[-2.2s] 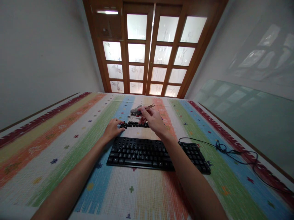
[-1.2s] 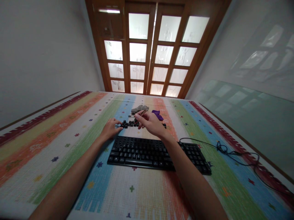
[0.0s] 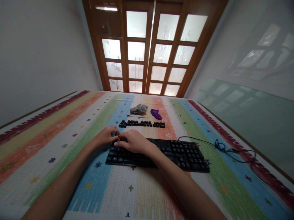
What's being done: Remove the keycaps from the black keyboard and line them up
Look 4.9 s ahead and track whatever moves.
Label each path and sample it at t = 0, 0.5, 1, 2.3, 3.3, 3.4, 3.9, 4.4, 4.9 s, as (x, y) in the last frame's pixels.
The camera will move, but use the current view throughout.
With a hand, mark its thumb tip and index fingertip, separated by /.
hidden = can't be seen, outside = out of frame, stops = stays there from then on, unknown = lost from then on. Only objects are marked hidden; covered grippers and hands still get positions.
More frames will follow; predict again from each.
wire keycap puller: (119, 138) (125, 131) (125, 130) (132, 121) (135, 120) (136, 119) (143, 112) (160, 100) (160, 100)
black keycap: hidden hidden hidden (125, 132) (123, 129) (122, 127) (125, 125) (130, 128) (129, 127)
left hand: (119, 137)/(118, 139) (121, 135)/(118, 138) (121, 135)/(117, 139) (125, 134)/(127, 128) (125, 129)/(123, 128) (124, 127)/(122, 125) (127, 125)/(125, 124) (129, 130)/(131, 131) (129, 131)/(130, 130)
right hand: (114, 145)/(120, 145) (117, 134)/(123, 137) (118, 133)/(123, 138) (127, 121)/(128, 127) (130, 119)/(131, 126) (131, 117)/(131, 124) (137, 108)/(136, 113) (159, 94)/(152, 102) (161, 93)/(152, 101)

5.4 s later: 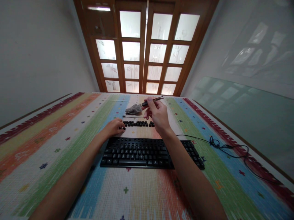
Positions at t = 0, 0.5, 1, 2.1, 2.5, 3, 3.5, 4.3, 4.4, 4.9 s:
right hand: (149, 95)/(144, 102) (150, 95)/(144, 102) (149, 95)/(144, 102) (148, 96)/(143, 103) (147, 96)/(143, 104) (146, 97)/(142, 104) stops

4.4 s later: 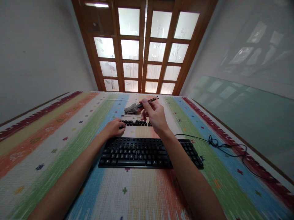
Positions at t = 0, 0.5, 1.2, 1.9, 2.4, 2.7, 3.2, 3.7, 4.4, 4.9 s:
wire keycap puller: (147, 103) (147, 103) (139, 111) (128, 135) (126, 136) (126, 135) (119, 138) (123, 132) stops
left hand: (124, 129)/(125, 128) (122, 129)/(123, 127) (119, 129)/(120, 126) (120, 137)/(118, 140) (120, 138)/(118, 141) (120, 138)/(118, 141) (118, 138)/(117, 142) (119, 138)/(118, 141) stops
right hand: (142, 98)/(140, 104) (143, 98)/(139, 104) (131, 111)/(134, 115) (118, 142)/(124, 141) (119, 142)/(122, 141) (119, 142)/(121, 142) (114, 145)/(118, 144) (118, 135)/(120, 139) (119, 133)/(121, 138) (119, 133)/(121, 138)

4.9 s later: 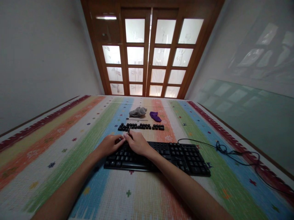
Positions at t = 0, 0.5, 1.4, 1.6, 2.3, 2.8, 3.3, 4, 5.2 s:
wire keycap puller: (128, 133) (131, 131) (135, 127) (135, 127) (142, 120) (145, 116) (146, 115) (147, 115) (134, 137)
black keycap: hidden hidden (127, 137) (126, 137) (125, 134) (130, 135) (130, 132) (129, 129) (127, 129)
left hand: (124, 140)/(124, 143) (124, 139)/(125, 139) (127, 139)/(126, 136) (127, 138)/(125, 135) (126, 135)/(126, 133) (132, 138)/(132, 138) (130, 135)/(132, 135) (129, 131)/(130, 132) (124, 139)/(123, 142)
right hand: (124, 135)/(126, 140) (128, 132)/(129, 138) (132, 126)/(131, 131) (132, 126)/(132, 131) (138, 119)/(137, 124) (141, 116)/(140, 121) (142, 115)/(141, 118) (143, 114)/(142, 118) (128, 145)/(132, 144)

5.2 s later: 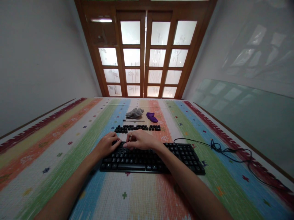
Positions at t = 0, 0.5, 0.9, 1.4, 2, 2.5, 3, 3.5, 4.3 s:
wire keycap puller: (130, 138) (123, 141) (126, 135) (132, 128) (131, 127) (132, 127) (133, 125) stops
left hand: (121, 141)/(119, 144) (120, 141)/(119, 145) (121, 141)/(119, 145) (120, 138)/(124, 142) (125, 143)/(126, 137) (124, 139)/(124, 137) (127, 142)/(127, 141) (131, 140)/(131, 139) (131, 139)/(132, 139)
right hand: (123, 147)/(128, 146) (117, 148)/(123, 147) (122, 139)/(125, 143) (127, 130)/(129, 136) (127, 128)/(128, 134) (128, 127)/(129, 133) (129, 126)/(130, 132) (129, 126)/(130, 131) (129, 124)/(130, 130)

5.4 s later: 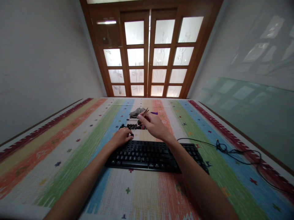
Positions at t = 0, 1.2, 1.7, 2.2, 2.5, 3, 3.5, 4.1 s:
wire keycap puller: (143, 114) (145, 114) (145, 114) (145, 115) (145, 115) (145, 117) (142, 124) (142, 128)
left hand: (132, 137)/(133, 137) (131, 133)/(131, 135) (131, 132)/(132, 132) (131, 132)/(133, 130) (132, 132)/(135, 129) (132, 132)/(135, 130) (132, 132)/(135, 132) (132, 132)/(135, 129)
right hand: (138, 116)/(138, 120) (140, 116)/(140, 120) (139, 117)/(140, 121) (140, 117)/(141, 121) (140, 117)/(141, 122) (140, 119)/(140, 123) (137, 126)/(139, 130) (136, 133)/(138, 135)

